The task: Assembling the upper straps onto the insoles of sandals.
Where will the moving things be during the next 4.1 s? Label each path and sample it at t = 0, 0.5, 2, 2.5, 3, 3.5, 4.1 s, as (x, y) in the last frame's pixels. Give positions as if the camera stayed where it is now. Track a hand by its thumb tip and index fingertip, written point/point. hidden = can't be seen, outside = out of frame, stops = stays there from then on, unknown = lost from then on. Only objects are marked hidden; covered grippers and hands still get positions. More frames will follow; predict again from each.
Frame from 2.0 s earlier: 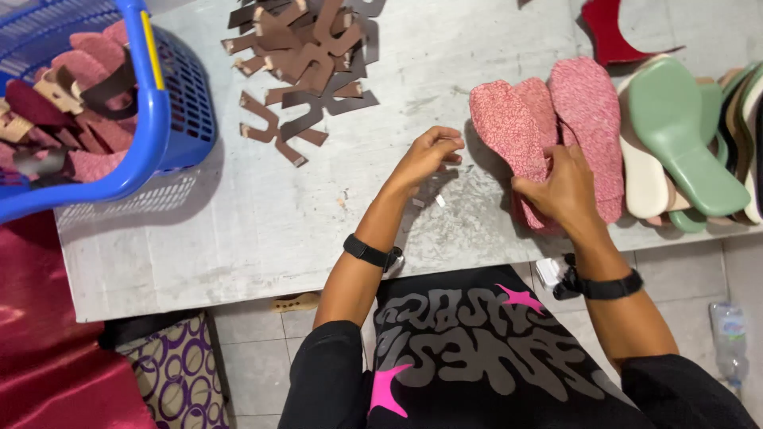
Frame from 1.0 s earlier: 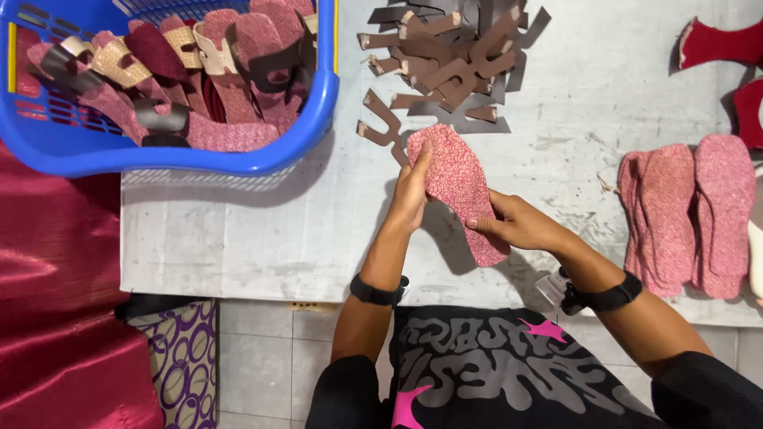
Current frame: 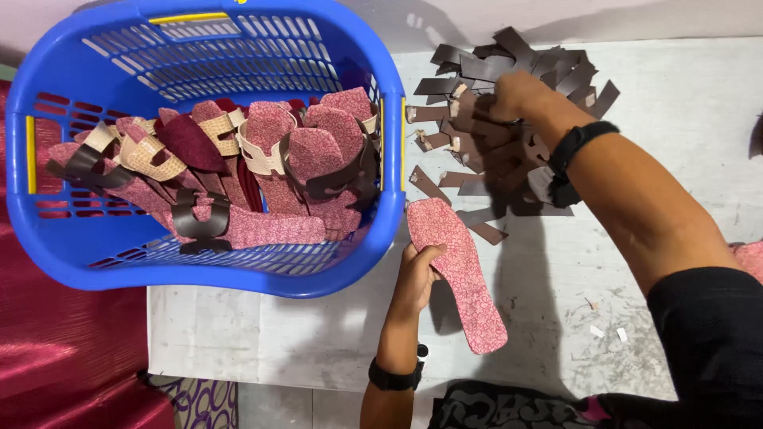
dark brown H-shaped strap: hidden hidden hidden hidden (479, 129) (479, 129) (471, 113)
tan-brown H-shaped strap: (489, 119) (505, 130) (580, 178) (596, 161) stops
tan-brown H-shaped strap: hidden hidden hidden (481, 128) (475, 143) (536, 77) (600, 75)
left hand: (441, 248)/(444, 234) (441, 251)/(445, 238) (452, 260)/(457, 249) (440, 252)/(445, 245) (436, 250)/(441, 245) (437, 251)/(443, 242) (434, 251)/(436, 242)
right hand: (500, 108)/(500, 104) (510, 130)/(510, 131) (592, 144)/(604, 128) (490, 121)/(490, 106) (477, 155)/(478, 143) (558, 62)/(557, 58) (508, 106)/(503, 94)

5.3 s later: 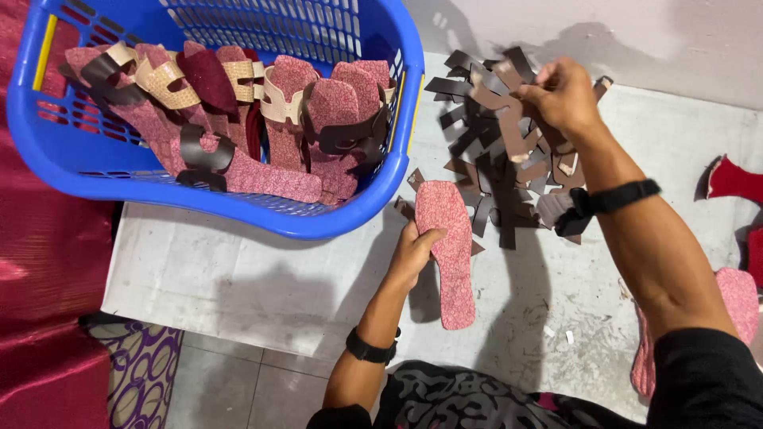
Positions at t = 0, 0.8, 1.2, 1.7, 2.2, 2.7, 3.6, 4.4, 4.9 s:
pink patterned insole: (447, 250) (594, 384) outside (593, 401) outside (626, 427) (666, 426) (636, 412) (620, 422)
dark brown H-shaped strap: (522, 110) hidden hidden hidden outside outside hidden outside outside
left hand: (443, 232)/(446, 222) (601, 391)/(626, 349) outside/(660, 406) (603, 389)/(601, 351) (633, 417)/(634, 382) (636, 412)/(628, 368) (668, 422)/(668, 370) (617, 367)/(623, 366) (617, 389)/(614, 375)
right hand: (520, 93)/(538, 86) (673, 309)/(658, 308) (703, 394)/(709, 363) outside/(753, 387) (693, 411)/(683, 388) (694, 394)/(679, 384) (722, 406)/(710, 392) (684, 400)/(674, 386) (660, 397)/(652, 386)

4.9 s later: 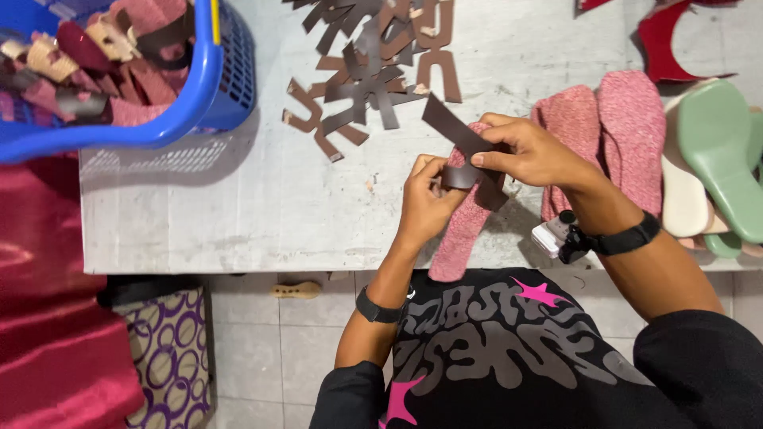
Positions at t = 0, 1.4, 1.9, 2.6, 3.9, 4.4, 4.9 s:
pink patterned insole: (466, 209) (467, 232) (477, 234) (470, 223) (468, 233) (446, 225) (418, 191)
dark brown H-shaped strap: (475, 162) (471, 194) (483, 198) (469, 190) (462, 196) (435, 186) (411, 161)
left hand: (463, 184)/(456, 172) (444, 195)/(418, 160) (452, 195)/(447, 167) (442, 187)/(442, 166) (443, 188)/(444, 171) (416, 175)/(420, 160) (383, 144)/(385, 129)
right hand: (474, 164)/(477, 163) (474, 194)/(469, 195) (482, 195)/(477, 196) (464, 187)/(463, 180) (456, 190)/(462, 188) (441, 182)/(447, 174) (441, 120)/(438, 121)

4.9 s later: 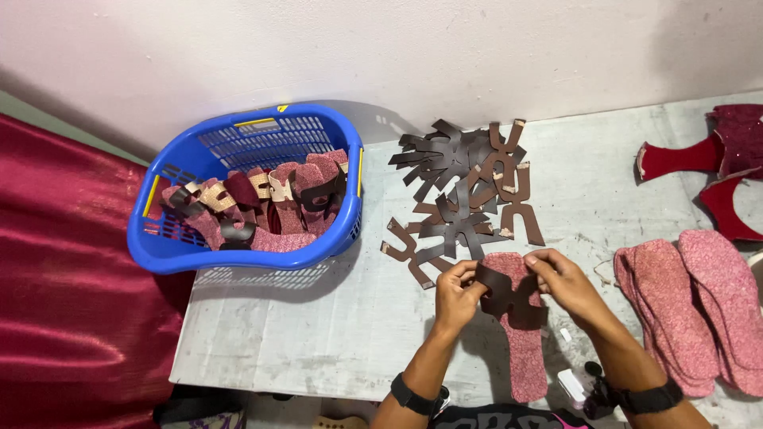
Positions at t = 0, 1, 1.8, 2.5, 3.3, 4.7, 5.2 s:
pink patterned insole: (519, 324) (492, 318) (482, 328) (485, 333) (532, 324) (673, 361) (672, 348)
dark brown H-shaped strap: (510, 297) (489, 309) (478, 311) (481, 311) (517, 292) (651, 327) (651, 321)
left hand: (488, 281)/(489, 269) (475, 288)/(475, 273) (460, 287)/(463, 271) (460, 292)/(462, 275) (488, 286)/(482, 274) (623, 324)/(614, 311) (627, 318)/(611, 306)
right hand: (532, 263)/(526, 264) (516, 275)/(504, 273) (514, 277)/(501, 273) (513, 281)/(500, 280) (555, 313)/(558, 288) (688, 345)/(674, 327) (686, 330)/(671, 324)

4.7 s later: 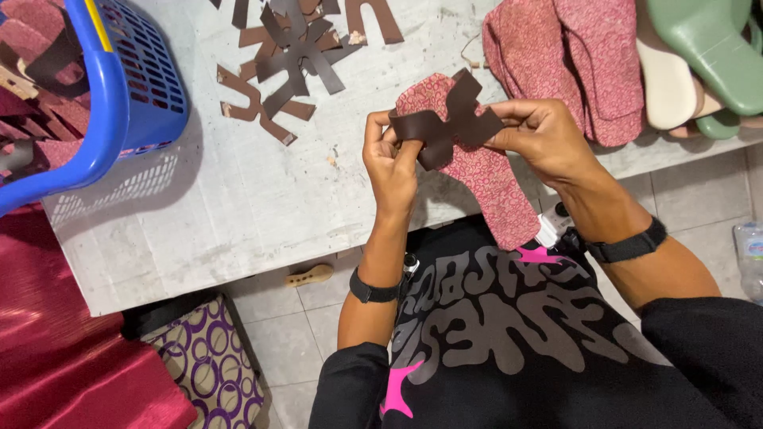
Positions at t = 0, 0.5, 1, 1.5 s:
pink patterned insole: (470, 161) (468, 147) (456, 141) (432, 170)
dark brown H-shaped strap: (448, 127) (446, 120) (434, 127) (408, 166)
left hand: (419, 134)/(405, 121) (416, 126)/(401, 116) (360, 153)/(369, 114) (377, 174)/(387, 157)
right hand: (484, 138)/(475, 117) (483, 119)/(472, 115) (462, 113)/(456, 114) (430, 143)/(428, 142)

